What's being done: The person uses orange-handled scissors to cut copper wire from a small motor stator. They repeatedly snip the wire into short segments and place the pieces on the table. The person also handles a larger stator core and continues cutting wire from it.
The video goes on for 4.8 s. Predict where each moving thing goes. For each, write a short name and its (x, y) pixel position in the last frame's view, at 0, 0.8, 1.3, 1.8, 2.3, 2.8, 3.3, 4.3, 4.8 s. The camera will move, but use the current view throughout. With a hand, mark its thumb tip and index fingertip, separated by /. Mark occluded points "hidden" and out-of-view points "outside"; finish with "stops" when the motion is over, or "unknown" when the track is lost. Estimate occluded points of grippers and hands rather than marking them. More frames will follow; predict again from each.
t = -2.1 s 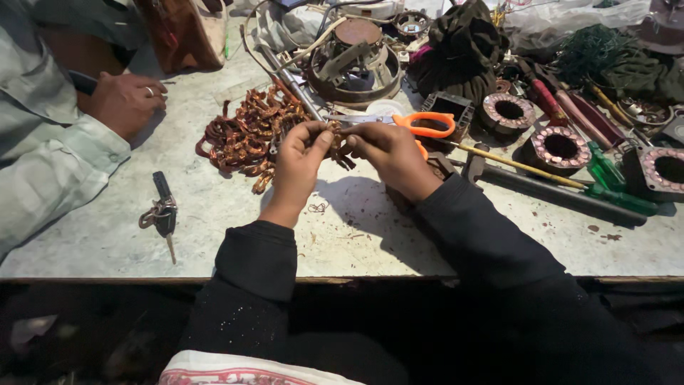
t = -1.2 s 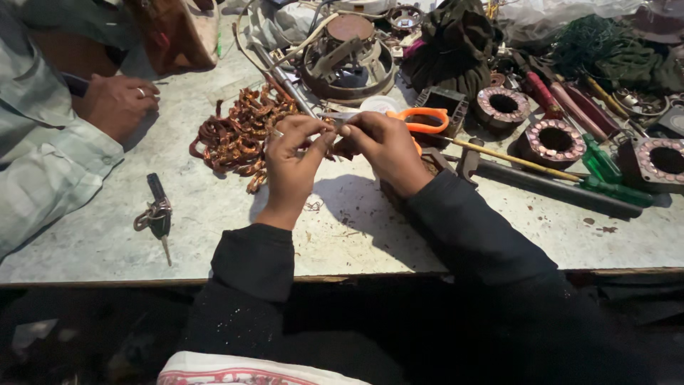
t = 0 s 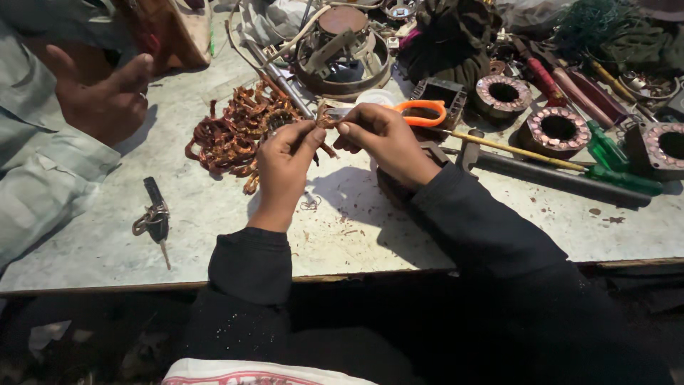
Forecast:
orange-handled scissors: (378, 113) (372, 110) (377, 98) (318, 113) (317, 116) (315, 116) (325, 107) stops
small copper wire bundle: (326, 122) (297, 114) (263, 111) (248, 118) (245, 122) (246, 126) (268, 119) (288, 127) (266, 119)
left hand: (319, 132)/(316, 124) (292, 122)/(294, 114) (259, 115)/(261, 109) (235, 118)/(240, 113) (227, 121)/(228, 114) (235, 122)/(235, 113) (256, 122)/(258, 110) (275, 131)/(275, 115) (254, 119)/(254, 108)
right hand: (343, 128)/(340, 130) (389, 121)/(403, 106) (398, 127)/(409, 121) (352, 153)/(357, 125) (346, 158)/(353, 120) (344, 159)/(350, 123) (351, 154)/(360, 115) (348, 156)/(360, 120) (351, 147)/(360, 129)

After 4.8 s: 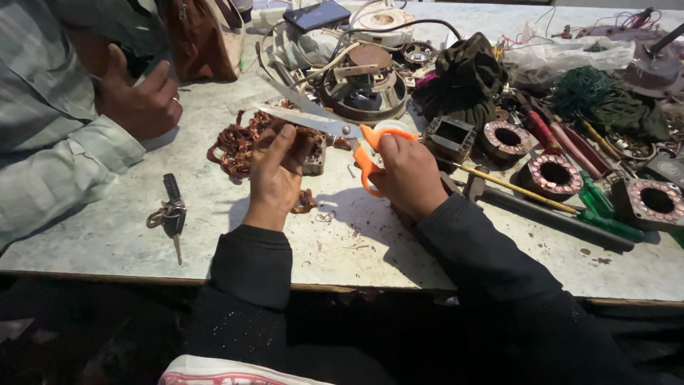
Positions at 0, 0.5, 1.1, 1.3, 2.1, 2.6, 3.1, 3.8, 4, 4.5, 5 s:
orange-handled scissors: (352, 132) (350, 142) (357, 135) (358, 134) (358, 137) (355, 136) (360, 130) (357, 133) (356, 136) (358, 131) (389, 133)
small copper wire bundle: (300, 130) (294, 128) (315, 141) (318, 143) (325, 149) (340, 151) (307, 140) (317, 142) (318, 140) stops
left hand: (290, 130)/(291, 120) (295, 129)/(292, 123) (316, 140)/(316, 131) (319, 142)/(318, 133) (326, 149)/(325, 149) (339, 153)/(336, 140) (307, 138)/(307, 131) (323, 144)/(322, 138) (323, 143)/(321, 137) (322, 140)/(319, 128) (316, 143)/(310, 132)
right hand: (372, 167)/(383, 151) (365, 179)/(382, 171) (372, 171)/(382, 146) (372, 167)/(386, 146) (377, 171)/(386, 144) (373, 163)/(383, 167) (373, 160)/(391, 139) (371, 168)/(385, 144) (366, 169)/(385, 151) (371, 156)/(387, 160) (410, 156)/(420, 155)

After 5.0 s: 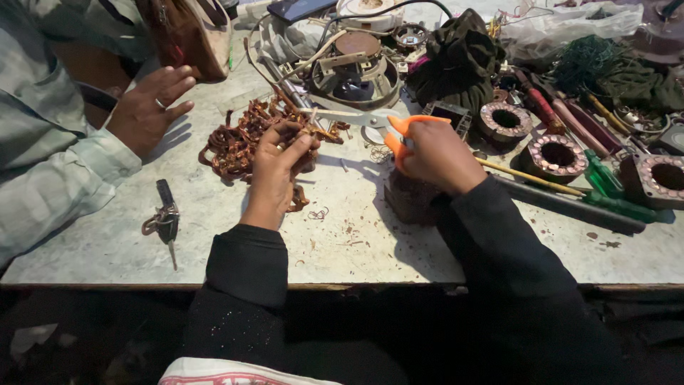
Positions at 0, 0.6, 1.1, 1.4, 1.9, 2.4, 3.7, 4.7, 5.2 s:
small copper wire bundle: (311, 130) (345, 160) (344, 154) (349, 142) (338, 154) (339, 153) (343, 146) (341, 157) (327, 147)
left hand: (305, 138)/(299, 126) (338, 168)/(337, 134) (332, 163)/(331, 135) (341, 169)/(339, 145) (332, 156)/(333, 148) (331, 154)/(333, 143) (325, 145)/(334, 135) (334, 150)/(334, 140) (308, 132)/(312, 126)
right hand: (404, 145)/(414, 143) (356, 168)/(348, 142) (368, 148)/(365, 135) (355, 158)/(358, 141) (350, 166)/(351, 155) (357, 149)/(361, 147) (356, 152)/(345, 151) (344, 170)/(351, 159) (345, 158)/(352, 157)

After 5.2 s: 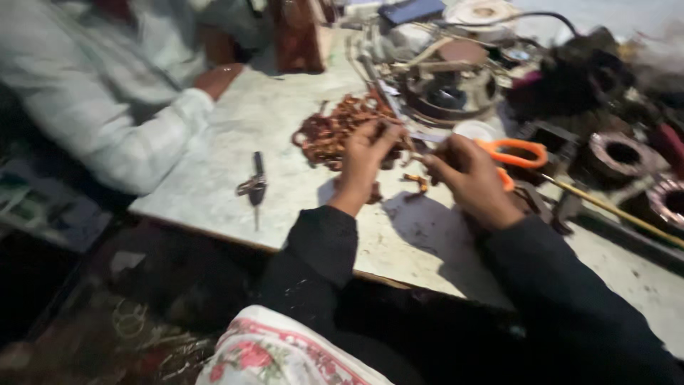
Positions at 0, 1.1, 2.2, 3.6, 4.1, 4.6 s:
small copper wire bundle: (411, 147) (456, 125) (473, 136) (460, 124) stops
left hand: (397, 130)/(401, 124) (440, 111)/(450, 110) (469, 137)/(471, 128) (447, 118)/(457, 113) (443, 111)/(461, 122) (454, 128)/(456, 121)
right hand: (427, 161)/(434, 162) (470, 139)/(462, 130) (479, 131)/(480, 127) (467, 137)/(461, 135) (476, 137)/(462, 148) (460, 146)/(469, 135)

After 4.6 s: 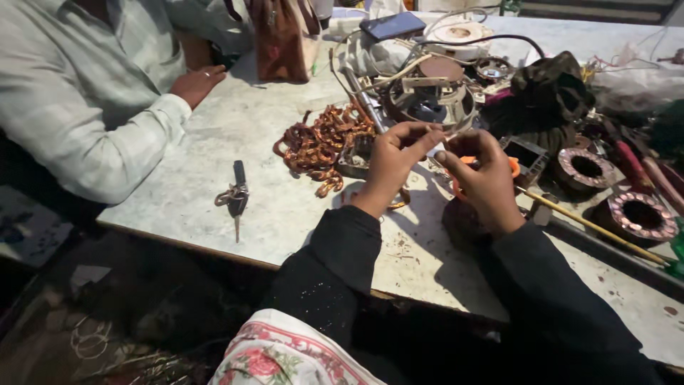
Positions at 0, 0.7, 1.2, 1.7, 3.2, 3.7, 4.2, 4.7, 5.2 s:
small copper wire bundle: (446, 137) (444, 140) (452, 136) (447, 145) (443, 141) (437, 146) (448, 146) (450, 143) (452, 153)
left hand: (439, 138)/(440, 131) (433, 135)/(444, 131) (443, 142)/(445, 131) (439, 144)/(442, 142) (437, 137)/(438, 128) (433, 133)/(427, 129) (444, 148)/(446, 139) stops
right hand: (444, 155)/(452, 145) (452, 154)/(446, 148) (462, 151)/(457, 142) (451, 158)/(456, 152) (471, 144)/(461, 147) (448, 162)/(442, 154) (452, 159)/(450, 155) (456, 160)/(458, 163) (461, 155)/(454, 161)

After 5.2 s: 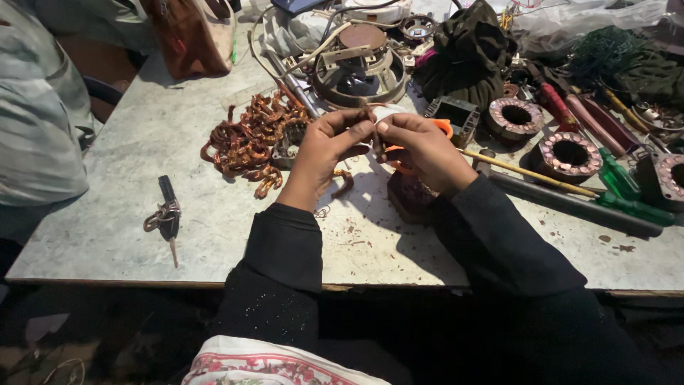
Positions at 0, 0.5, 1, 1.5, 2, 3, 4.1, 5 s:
small copper wire bundle: (374, 125) (363, 113) (357, 106) (341, 113) (333, 107) (359, 103) (340, 116) (341, 120)
left hand: (364, 125)/(368, 116) (364, 121)/(368, 119) (353, 113)/(361, 113) (361, 115)/(350, 102) (348, 107)/(343, 98) (351, 107)/(363, 83) (328, 104)/(342, 112) (335, 120)/(340, 112)
right hand: (383, 126)/(378, 133) (376, 131)/(372, 134) (388, 125)/(369, 126) (377, 132)/(378, 123) (375, 134)/(373, 124) (382, 122)/(372, 133) (350, 140)/(348, 152) (374, 125)/(373, 120)

